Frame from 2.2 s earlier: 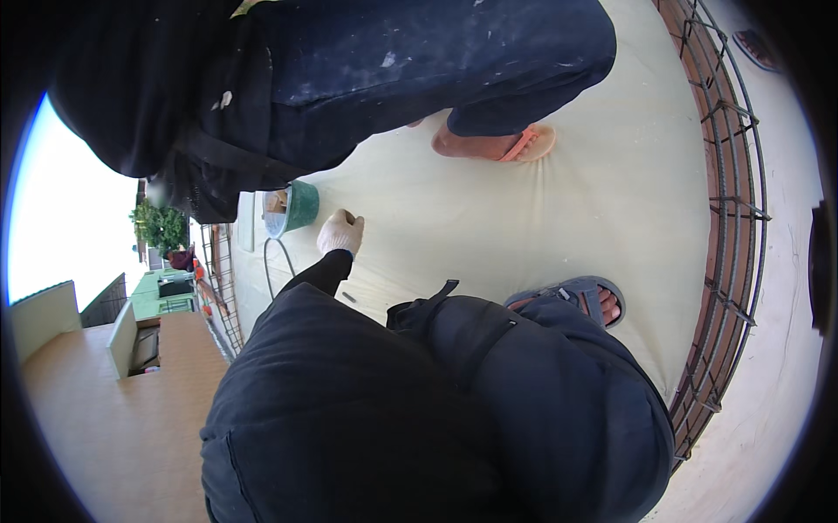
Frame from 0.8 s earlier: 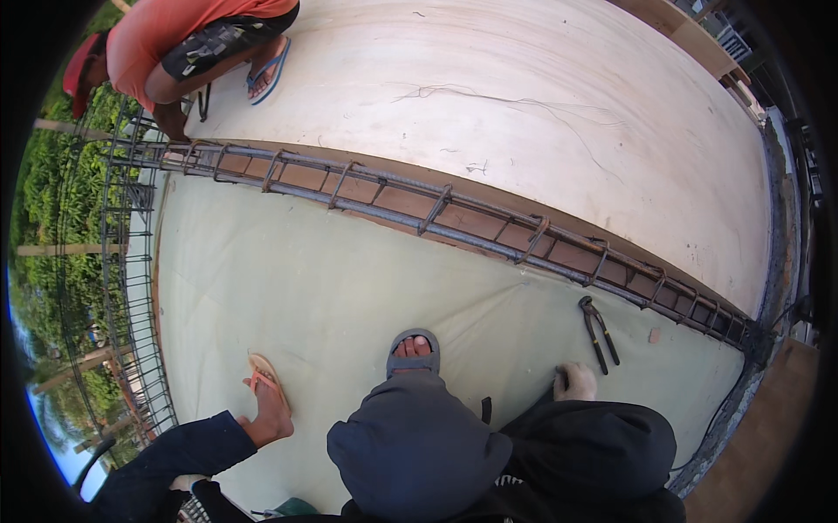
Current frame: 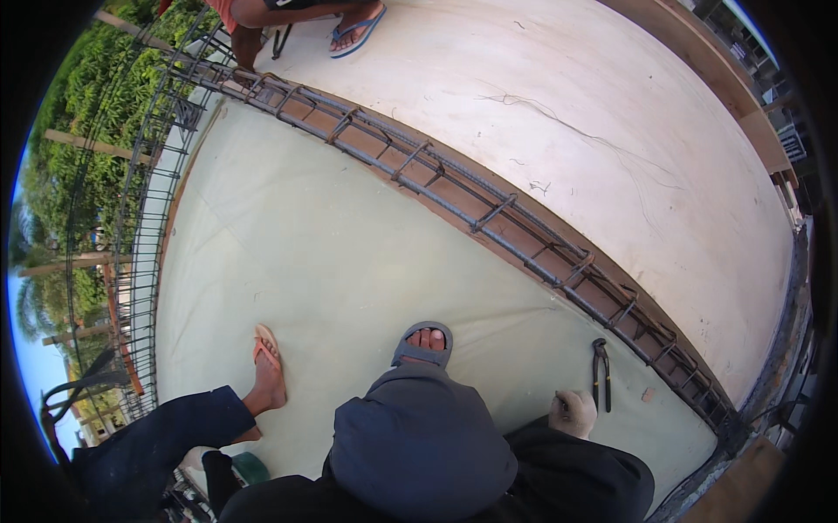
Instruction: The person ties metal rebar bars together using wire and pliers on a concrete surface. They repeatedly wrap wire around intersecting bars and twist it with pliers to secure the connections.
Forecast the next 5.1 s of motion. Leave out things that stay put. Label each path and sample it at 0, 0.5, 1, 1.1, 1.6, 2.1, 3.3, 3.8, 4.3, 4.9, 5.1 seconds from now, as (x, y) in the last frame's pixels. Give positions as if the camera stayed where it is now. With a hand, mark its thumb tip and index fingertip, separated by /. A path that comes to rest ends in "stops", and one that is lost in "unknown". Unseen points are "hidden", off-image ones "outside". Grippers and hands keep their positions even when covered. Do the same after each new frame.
bunch of thin tie wire: (576, 129) (576, 129) (584, 133) (583, 136) (732, 166) (682, 328) (728, 353) (723, 330) (722, 329) (710, 347) (710, 354)
left hand: (491, 440)/(471, 419) (398, 354)/(399, 335) (350, 334)/(357, 328) (361, 324)/(370, 319) (566, 195)/(564, 161) (660, 314)/(628, 344) (703, 326)/(690, 313) (702, 311)/(691, 300) (686, 303)/(680, 292) (685, 331)/(678, 322) (685, 341)/(679, 334)
right hand: (561, 400)/(563, 395) (634, 188)/(644, 173) (618, 160)/(619, 161) (625, 166)/(624, 166) (724, 254)/(723, 251) (630, 376)/(628, 363) (744, 351)/(739, 329) (715, 344)/(712, 327) (727, 381)/(698, 344) (697, 344)/(701, 340) (701, 341)/(702, 337)

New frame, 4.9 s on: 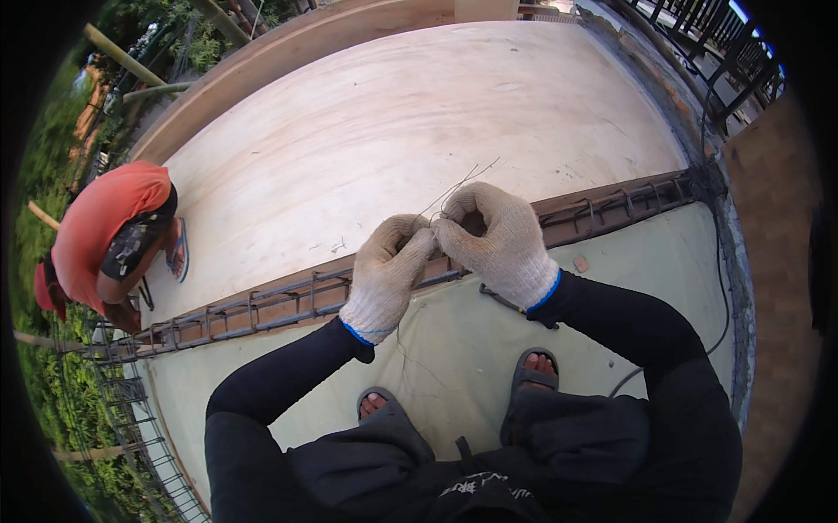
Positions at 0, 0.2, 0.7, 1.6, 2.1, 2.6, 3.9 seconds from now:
bunch of thin tie wire: (429, 221) (439, 223) (435, 257) (403, 251) (406, 231) (438, 241) (409, 237)
left hand: (431, 231)/(435, 229) (439, 236)/(444, 234) (421, 254)/(427, 266) (393, 251)/(414, 263) (396, 238)/(420, 255) (411, 254)/(430, 271) (417, 250)/(429, 267)
right hand: (445, 226)/(452, 218) (454, 217)/(461, 212) (456, 265)/(451, 257) (461, 231)/(482, 235) (475, 182)/(472, 194) (470, 189)/(475, 198) (463, 187)/(453, 186)

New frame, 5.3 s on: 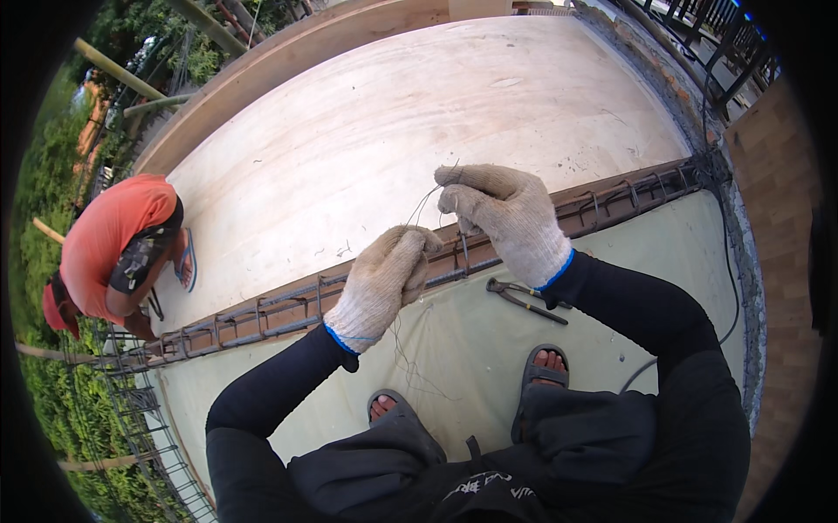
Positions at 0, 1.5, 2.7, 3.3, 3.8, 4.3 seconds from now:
bunch of thin tie wire: (412, 222) (422, 249) (482, 274) (451, 252) (439, 282) (432, 223)
left hand: (415, 230)/(435, 249) (420, 253)/(476, 283) (450, 307)/(474, 293) (433, 240)/(466, 253) (427, 250)/(456, 248) (422, 220)/(432, 226)
right hand: (450, 193)/(439, 178) (463, 199)/(441, 187) (498, 140)/(471, 153) (452, 166)/(422, 180) (437, 176)/(414, 196) (454, 177)/(445, 165)

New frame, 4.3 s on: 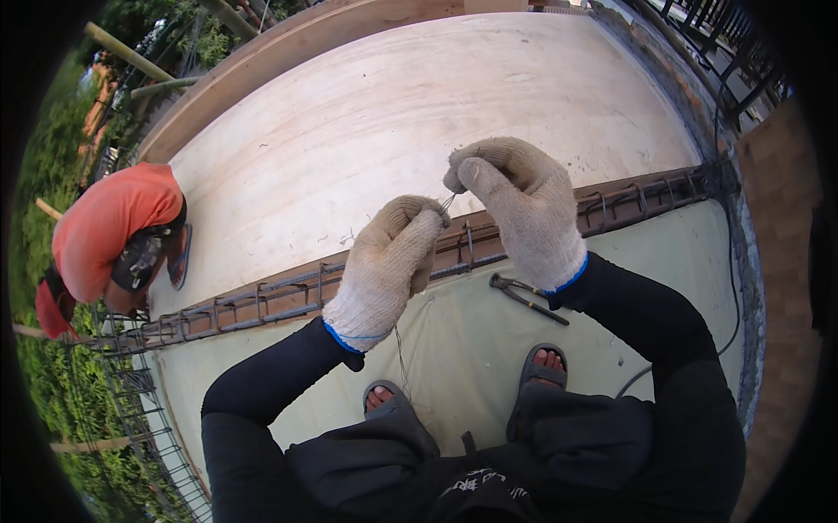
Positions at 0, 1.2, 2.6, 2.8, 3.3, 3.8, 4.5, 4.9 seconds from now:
bunch of thin tie wire: (439, 216) (447, 232) (420, 257) (422, 257) (424, 245) (425, 257) (430, 261) (422, 257)
left hand: (428, 212)/(438, 220) (429, 236)/(432, 252) (416, 251)/(427, 267) (413, 249)/(422, 263) (415, 254)/(410, 252) (413, 250)/(419, 264) (422, 261)/(418, 261) (409, 242)/(418, 253)
right hand: (464, 170)/(454, 157) (470, 194)/(451, 168) (467, 248)/(443, 233) (467, 238)/(454, 223) (452, 228)/(460, 253) (455, 254)/(449, 222) (445, 253)/(469, 280) (454, 263)/(436, 249)

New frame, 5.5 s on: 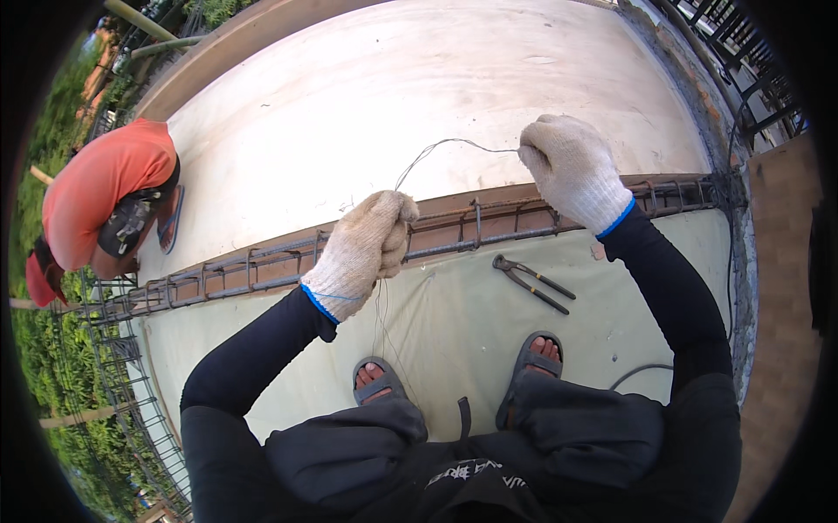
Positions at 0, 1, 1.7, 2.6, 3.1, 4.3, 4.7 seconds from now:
bunch of thin tie wire: (403, 177) (436, 268) (446, 249) (428, 257) (440, 322) (474, 275) (456, 269)
left hand: (393, 190)/(412, 217) (426, 260)/(419, 249) (434, 258)/(430, 246) (421, 266)/(407, 264) (432, 316)/(419, 313) (448, 300)/(443, 293) (438, 287)/(438, 282)
right hand: (529, 159)/(534, 159) (471, 271)/(476, 268) (475, 230)/(476, 233) (469, 251)/(481, 245) (497, 317)/(507, 327) (506, 259)/(516, 264) (528, 262)/(525, 257)

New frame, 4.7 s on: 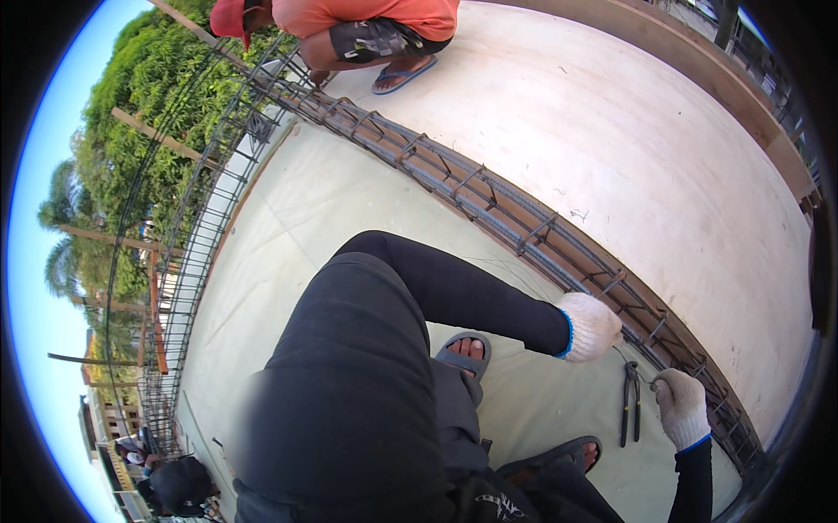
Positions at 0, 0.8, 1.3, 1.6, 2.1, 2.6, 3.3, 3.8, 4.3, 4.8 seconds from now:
bunch of thin tie wire: (617, 348) (608, 373) (620, 376) (546, 378) (622, 370) (624, 380) (632, 428) (594, 431) (634, 443) (673, 415)
left hand: (597, 348)/(596, 343) (604, 364)/(596, 356) (621, 362)/(614, 348) (566, 352)/(555, 346) (610, 372)/(608, 360) (628, 372)/(618, 359) (618, 405)/(614, 393) (595, 382)/(585, 377) (582, 451)/(573, 440) (623, 449)/(600, 451)
right hand: (659, 392)/(659, 387) (629, 398)/(627, 400) (615, 407)/(604, 421) (693, 392)/(690, 375) (623, 404)/(631, 396) (608, 433)/(611, 439) (649, 464)/(647, 471) (604, 499)/(596, 503) (628, 451)/(628, 450) (696, 471)/(701, 461)

